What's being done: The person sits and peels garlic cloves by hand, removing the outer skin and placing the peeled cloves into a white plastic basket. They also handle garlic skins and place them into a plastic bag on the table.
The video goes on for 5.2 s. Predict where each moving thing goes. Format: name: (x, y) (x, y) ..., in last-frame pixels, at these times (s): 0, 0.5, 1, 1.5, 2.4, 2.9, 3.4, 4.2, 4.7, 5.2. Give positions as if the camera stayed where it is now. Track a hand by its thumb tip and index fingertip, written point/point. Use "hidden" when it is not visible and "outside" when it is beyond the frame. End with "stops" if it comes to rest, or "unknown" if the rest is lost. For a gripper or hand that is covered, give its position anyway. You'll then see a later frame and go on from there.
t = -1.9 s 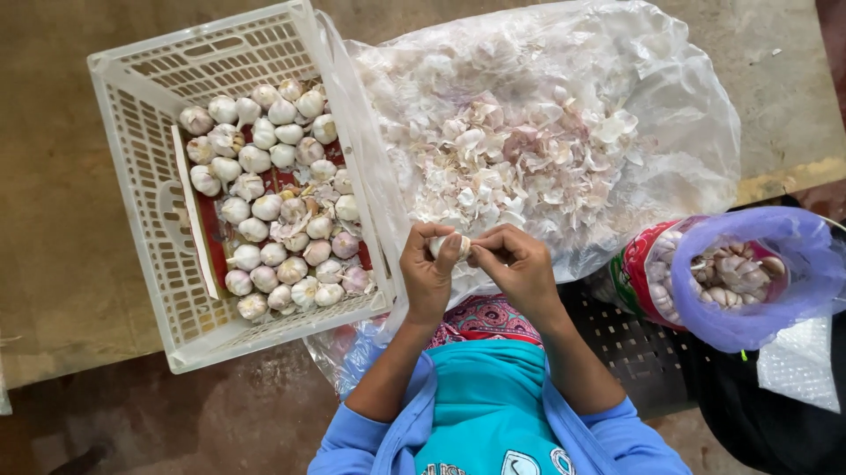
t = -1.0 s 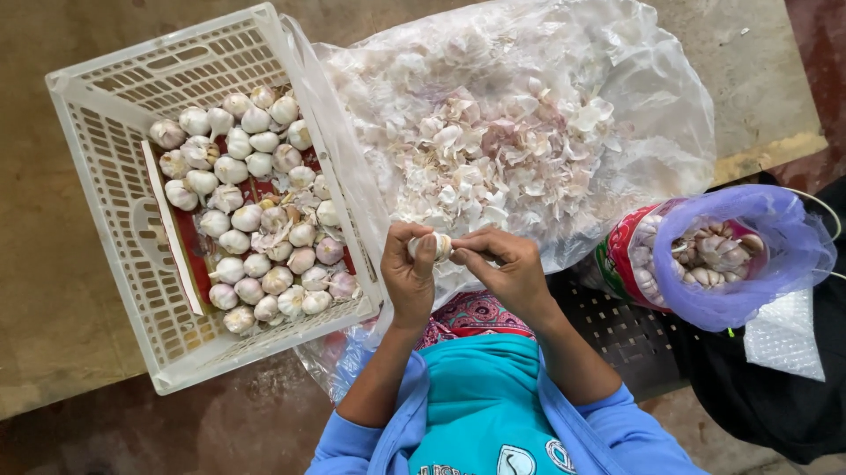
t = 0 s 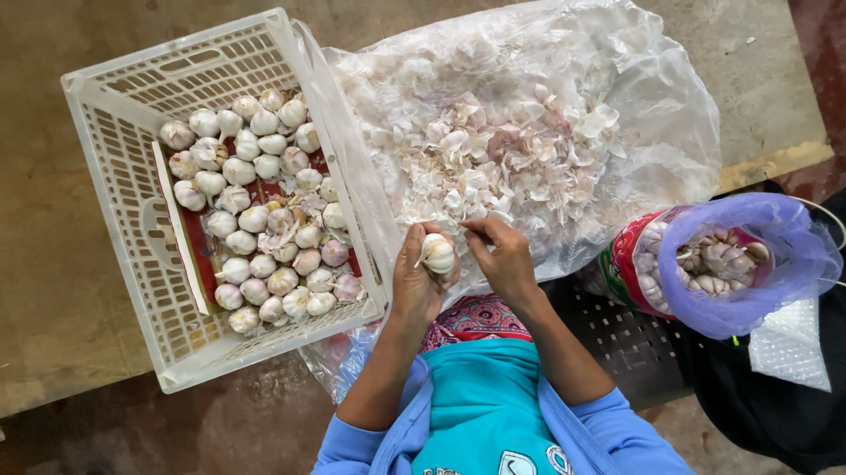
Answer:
left hand: (417, 226)/(437, 229) (423, 229)/(440, 233) (437, 233)/(456, 241) (437, 233)/(458, 242) (427, 230)/(444, 242) (427, 231)/(447, 243) (441, 240)/(456, 249) (412, 237)/(439, 232) (425, 234)/(450, 226) (399, 234)/(443, 236)
right hand: (468, 232)/(463, 227) (455, 256)/(452, 248) (459, 258)/(460, 256) (461, 261)/(462, 252) (455, 256)/(455, 255) (458, 258)/(456, 251) (456, 265)/(453, 253) (459, 256)/(458, 249) (474, 240)/(470, 240) (462, 265)/(459, 265)

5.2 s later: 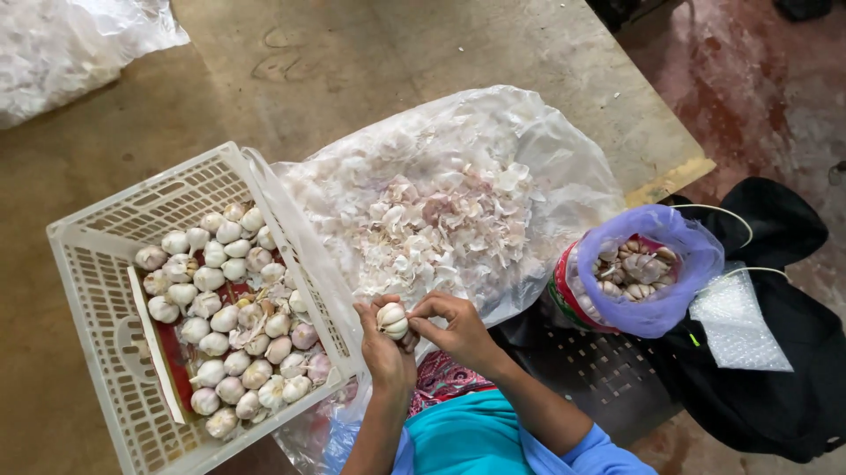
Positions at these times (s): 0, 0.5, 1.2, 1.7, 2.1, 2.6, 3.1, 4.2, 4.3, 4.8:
left hand: (354, 306)/(395, 300) (364, 297)/(393, 284) (385, 298)/(397, 301) (375, 298)/(397, 303) (381, 304)/(388, 308) (376, 301)/(391, 308) (361, 307)/(383, 307) stops
right hand: (410, 321)/(407, 321) (424, 299)/(423, 302) (410, 327)/(407, 313) (419, 321)/(412, 314) (404, 330)/(403, 312) (408, 325)/(405, 309) (403, 317)/(405, 314) (412, 324)/(406, 315) (410, 326)/(407, 319) (413, 318)/(408, 313)

